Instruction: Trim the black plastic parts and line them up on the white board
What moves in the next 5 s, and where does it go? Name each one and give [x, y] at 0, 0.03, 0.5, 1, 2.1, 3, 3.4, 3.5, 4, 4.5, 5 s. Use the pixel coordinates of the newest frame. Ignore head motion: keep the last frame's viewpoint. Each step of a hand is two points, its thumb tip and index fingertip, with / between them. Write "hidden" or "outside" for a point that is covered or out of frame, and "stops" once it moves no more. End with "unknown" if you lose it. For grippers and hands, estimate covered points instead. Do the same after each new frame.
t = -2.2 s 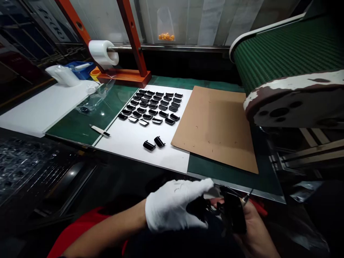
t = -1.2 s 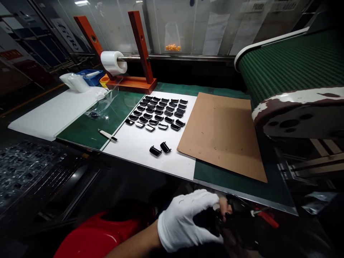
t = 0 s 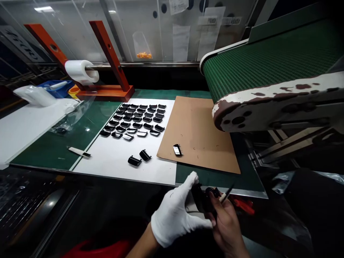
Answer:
black plastic part: [198, 199] [198, 198] [189, 197] [190, 222] [190, 206] [192, 230] [191, 227] [192, 226] [192, 224] stops
trimming knife with cream handle: [223, 197] [223, 197] [223, 207] [207, 220] outside hidden hidden hidden hidden hidden hidden
black plastic sprue: [212, 195] [212, 194] [200, 192] [202, 214] hidden hidden hidden hidden hidden hidden hidden
left hand: [213, 232]/[195, 172] [212, 228]/[195, 173] [194, 205]/[192, 176] [202, 233]/[195, 200] [202, 225]/[193, 184] outside/[192, 189] outside/[192, 189] [207, 257]/[193, 190] [208, 254]/[193, 192] [205, 249]/[190, 186] [206, 252]/[191, 189]
right hand: [210, 192]/[207, 195] [208, 193]/[206, 197] [205, 195]/[201, 188] [198, 206]/[194, 212] outside outside/[211, 229] [190, 254]/[210, 221] [190, 254]/[212, 221] [191, 254]/[210, 221] outside/[208, 216] outside/[207, 217]

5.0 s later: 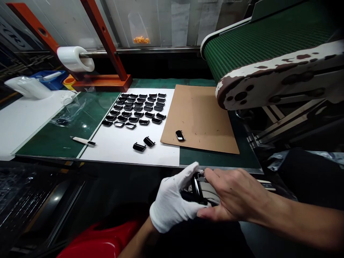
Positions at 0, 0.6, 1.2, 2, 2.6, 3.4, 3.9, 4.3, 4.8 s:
black plastic part: [197, 188] [196, 186] [196, 184] [172, 171] [158, 151] stops
black plastic part: [180, 135] [180, 135] [180, 135] [180, 135] [180, 135] [180, 135] [190, 162] [194, 175] [195, 178]
trimming knife with cream handle: hidden hidden hidden hidden [212, 208] [210, 196] hidden hidden hidden
left hand: [211, 208]/[196, 162] [212, 205]/[196, 162] [210, 202]/[195, 162] [180, 176]/[174, 155] [162, 157]/[160, 142] [183, 143]/[183, 125] [200, 179]/[186, 141] [203, 194]/[190, 151] [207, 195]/[193, 151]
right hand: [197, 214]/[211, 186] [199, 211]/[211, 186] [198, 205]/[210, 185] [219, 170]/[205, 172] [203, 180]/[205, 191] [210, 187]/[202, 191] [198, 190]/[217, 178] [190, 197]/[207, 177] [192, 199]/[206, 177]

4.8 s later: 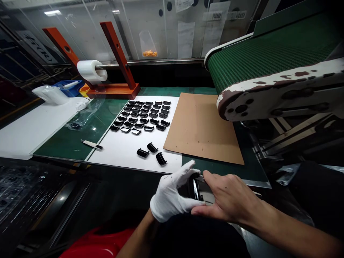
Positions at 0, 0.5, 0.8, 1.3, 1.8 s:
black plastic part: [195, 188] [194, 188] [193, 187] [192, 185] [182, 179]
left hand: [207, 207]/[194, 161] [206, 206]/[193, 164] [204, 205]/[192, 164] [202, 200]/[191, 165] [194, 191]/[184, 161]
right hand: [191, 210]/[207, 188] [193, 212]/[206, 188] [193, 210]/[205, 188] [192, 204]/[204, 189] [192, 193]/[201, 182]

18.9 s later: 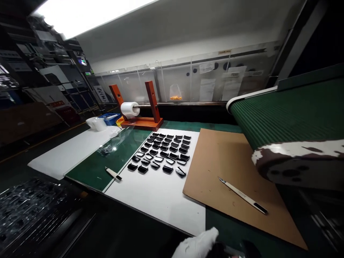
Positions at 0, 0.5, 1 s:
pair of black plastic parts on a sprue: [231, 252] outside outside
left hand: outside/[227, 245] outside/[226, 224] outside/[239, 243]

